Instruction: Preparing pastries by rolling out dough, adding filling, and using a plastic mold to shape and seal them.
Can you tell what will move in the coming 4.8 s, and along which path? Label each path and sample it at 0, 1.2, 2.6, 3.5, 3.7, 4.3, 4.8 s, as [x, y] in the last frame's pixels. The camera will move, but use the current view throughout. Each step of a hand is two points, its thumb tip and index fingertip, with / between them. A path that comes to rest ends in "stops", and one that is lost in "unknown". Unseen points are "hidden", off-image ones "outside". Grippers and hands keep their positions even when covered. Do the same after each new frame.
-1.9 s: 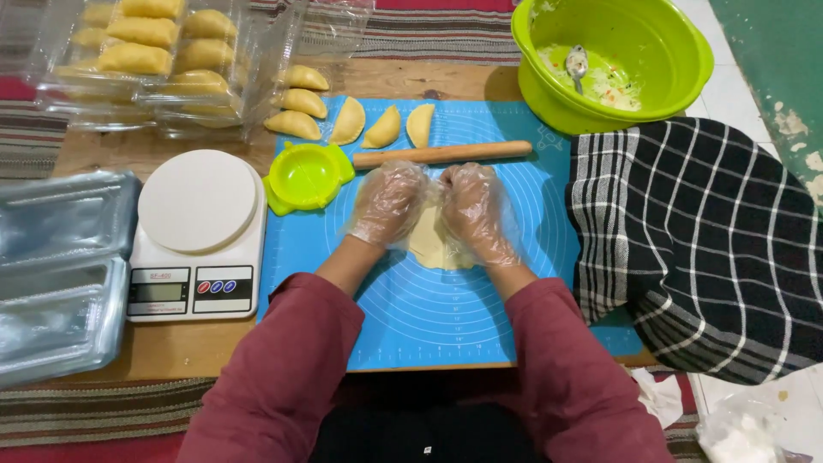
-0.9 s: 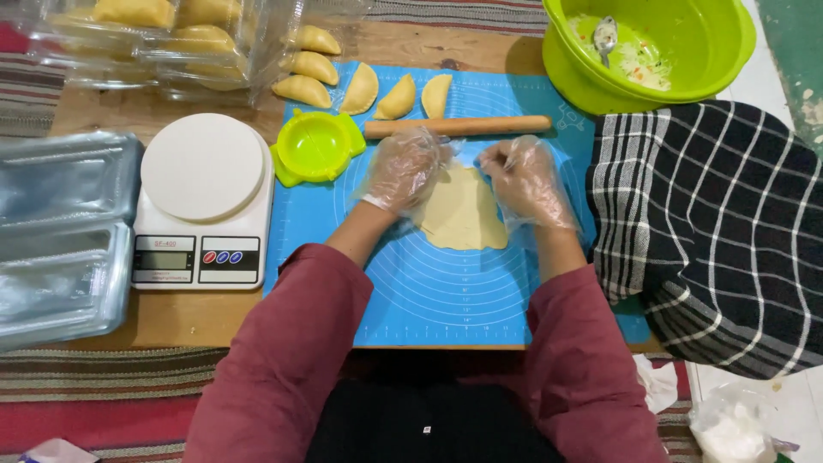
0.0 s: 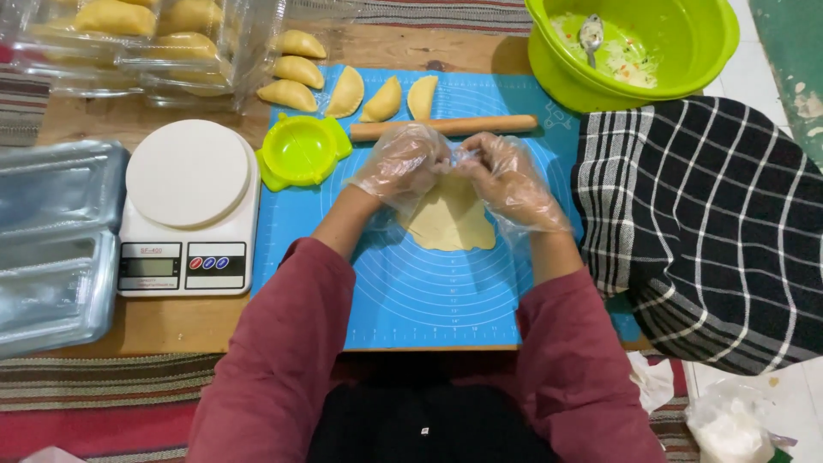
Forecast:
flat dough sheet: [449, 213] [438, 219] [443, 214] [426, 216] stops
wooden rolling pin: [444, 127] [444, 127] [444, 127] [432, 160] [444, 201] [433, 216] [430, 232]
left hand: [450, 164]/[440, 163] [440, 185]/[441, 189] [416, 170]/[412, 169] [390, 135]/[380, 105] [419, 171]/[414, 127] [406, 179]/[409, 139] [397, 212]/[399, 172]
right hand: [459, 166]/[459, 157] [482, 223]/[477, 226] [491, 202]/[502, 186] [492, 187]/[485, 157] [476, 229]/[483, 201] [476, 233]/[463, 214] [480, 253]/[463, 238]

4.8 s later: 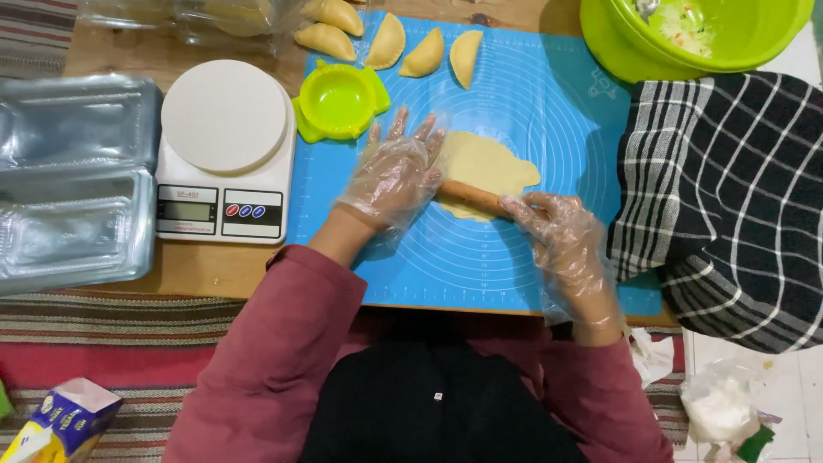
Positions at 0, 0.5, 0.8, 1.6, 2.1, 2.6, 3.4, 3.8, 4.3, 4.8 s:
flat dough sheet: [481, 174] [481, 174] [481, 174] [481, 174] [481, 174] [481, 174] [481, 174] [488, 167] [486, 165] [506, 173]
wooden rolling pin: [471, 195] [470, 211] [465, 221] [486, 184] [485, 158] [491, 142] [506, 117] [516, 115] stops
green plastic pastry mold: [341, 102] [341, 102] [341, 102] [341, 102] [341, 102] [341, 102] [366, 120] [351, 93] [420, 159] [401, 156]
left hand: [439, 173]/[442, 131] [436, 198]/[438, 152] [432, 213]/[432, 163] [454, 134]/[451, 77] [466, 81]/[455, 24] [464, 46]/outside [374, 27]/outside [368, 133]/[363, 128] [434, 144]/[423, 136] [519, 132]/[505, 114]
right hand: [521, 220]/[506, 204] [526, 242]/[499, 229] [524, 254]/[502, 242] [541, 186]/[549, 145] [544, 138]/[560, 95] [553, 113]/[567, 68] [556, 117]/[558, 131] [547, 170]/[540, 164] [536, 166]/[533, 164] [535, 164]/[529, 161]

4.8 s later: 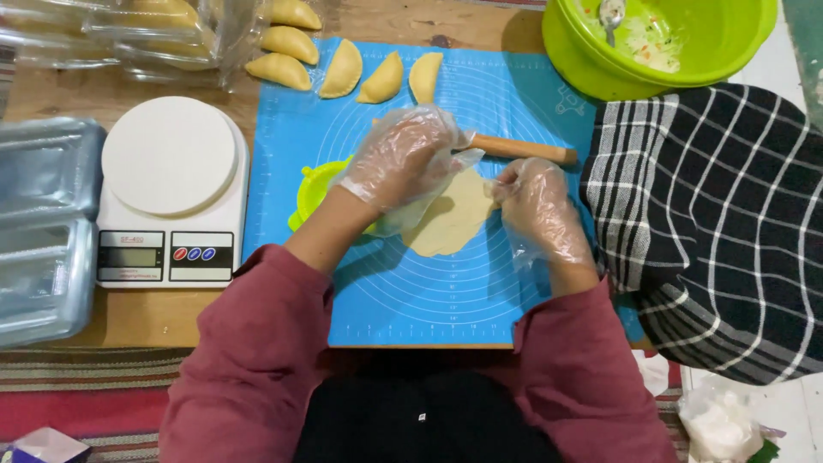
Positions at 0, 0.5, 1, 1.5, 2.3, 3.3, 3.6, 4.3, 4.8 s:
flat dough sheet: [449, 211] [453, 215] [449, 215] [446, 213] [440, 213] [293, 264] [289, 215] [310, 210] [326, 203]
left hand: [473, 159]/[457, 142] [469, 173]/[451, 167] [467, 167]/[443, 164] [462, 153]/[452, 156] [444, 161]/[432, 158] [304, 183]/[285, 199] [282, 160]/[274, 180] [328, 162]/[322, 161] [335, 146]/[343, 139]
right hand: [498, 189]/[492, 186] [493, 183]/[490, 181] [490, 186]/[491, 190] [480, 195]/[485, 184] [490, 201]/[486, 202] [372, 213]/[378, 211] [358, 179]/[364, 177] [366, 184]/[368, 182] [362, 161]/[365, 152]

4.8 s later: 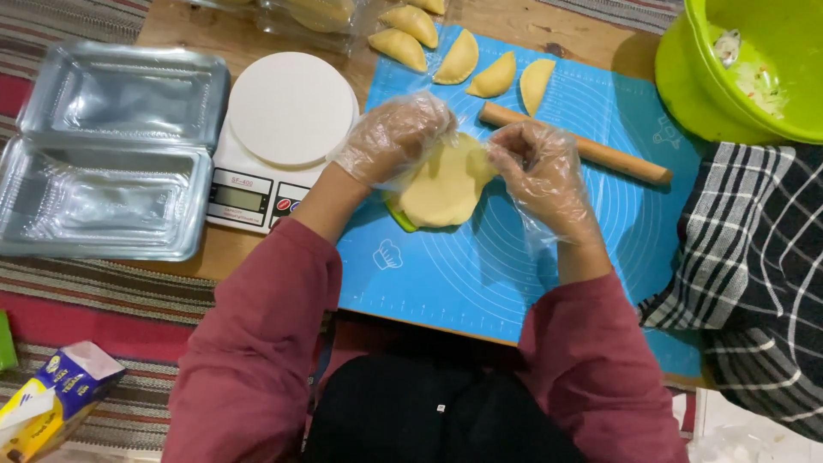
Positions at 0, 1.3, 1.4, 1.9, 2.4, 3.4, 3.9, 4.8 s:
flat dough sheet: [444, 184] [430, 180] [430, 181] [430, 180] [417, 177] [428, 177] [428, 180] [434, 182]
green plastic pastry mold: [404, 216] [404, 216] [404, 216] [404, 216] [404, 216] [404, 216] [404, 216] [387, 200]
left hand: [448, 131]/[448, 126] [409, 142]/[415, 104] [402, 161]/[412, 108] [391, 152]/[405, 104] [412, 144]/[396, 131] [408, 159]/[405, 127] [409, 161]/[410, 126] [425, 165]/[409, 137]
right hand: [483, 150]/[488, 142] [488, 146]/[487, 140] [479, 151]/[489, 139] [486, 153]/[493, 129] [412, 202]/[399, 179] [419, 237]/[414, 194] [411, 242]/[412, 187] [430, 231]/[445, 217]

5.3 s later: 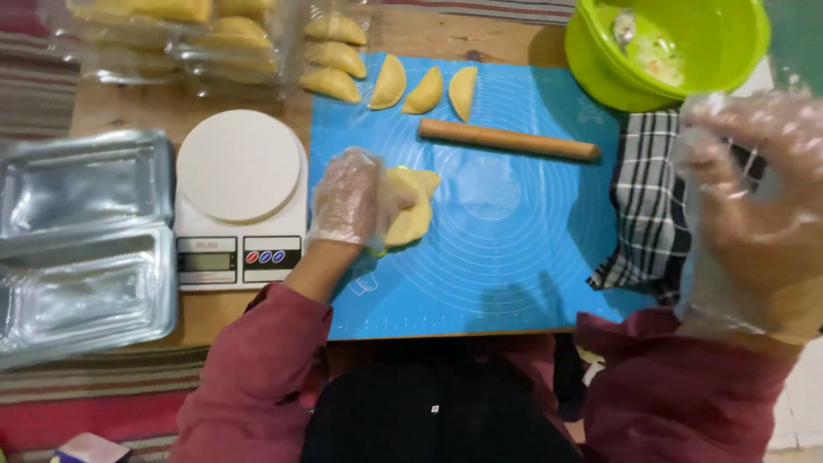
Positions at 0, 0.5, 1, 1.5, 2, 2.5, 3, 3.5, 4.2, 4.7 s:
flat dough sheet: [406, 207] [414, 209] [434, 194] [442, 178] [586, 23] [585, 5] [580, 13] [578, 11] [593, 19] [593, 16]
green plastic pastry mold: [386, 244] [402, 242] [425, 215] [436, 200] [634, 47] [613, 32] [602, 39] [601, 35] [615, 42] [618, 39]
metal spoon: [624, 31] [624, 31] [638, 24] [677, 3] [690, 37] [677, 57] [660, 49] [658, 54] [671, 61] [670, 61]
left hand: [417, 200]/[377, 174] [403, 200]/[393, 194] [436, 162]/[410, 156] [442, 142]/[428, 143] outside outside outside outside outside outside
right hand: [698, 126]/[700, 119] [742, 15]/[742, 36] [644, 56]/[656, 42] [721, 11]/[711, 16] [753, 36]/[747, 38] [724, 45]/[706, 54] [722, 43]/[711, 52] [708, 51]/[700, 72] [716, 53]/[701, 61] [707, 56]/[692, 62]

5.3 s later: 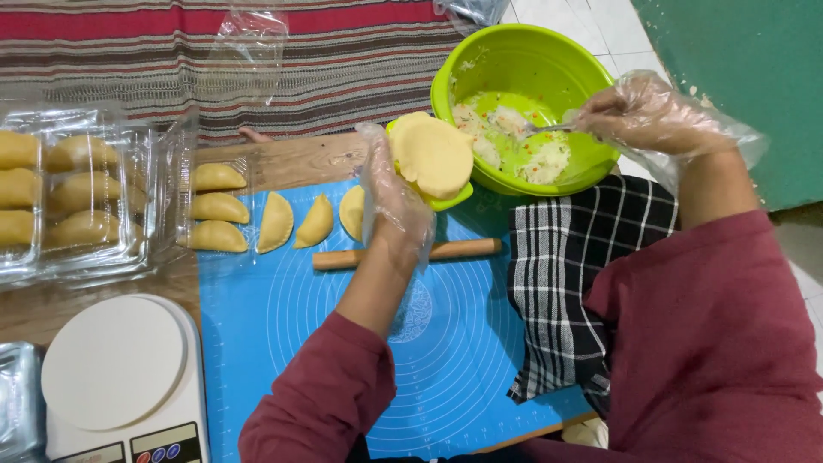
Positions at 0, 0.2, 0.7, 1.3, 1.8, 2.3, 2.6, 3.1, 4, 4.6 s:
flat dough sheet: [432, 156] [432, 156] [434, 156] [443, 159] [450, 160] [438, 154] [433, 151] [430, 150] [443, 158] [441, 158]
green plastic pastry mold: [446, 198] [450, 197] [451, 202] [453, 209] [454, 213] [445, 204] [441, 200] [439, 199] [450, 207] [451, 206]
metal spoon: [538, 129] [528, 119] [486, 135] [479, 150] [484, 161] [552, 124] [531, 170] [531, 142] [480, 150] [470, 156]
left hand: [363, 133]/[416, 119] [361, 150]/[412, 126] [362, 118]/[440, 110] [373, 122]/[444, 115] [385, 121]/[451, 120] [361, 118]/[437, 115] [370, 110]/[430, 114] [363, 119]/[423, 112] [381, 118]/[448, 118] [379, 123]/[441, 120]
right hand: [578, 126]/[576, 130] [572, 118]/[568, 124] [538, 138]/[531, 127] [554, 159]/[551, 152] [555, 163]/[552, 160] [599, 172]/[594, 124] [569, 148]/[574, 166] [581, 139]/[578, 141] [556, 151]/[556, 161] [552, 163]/[544, 169]

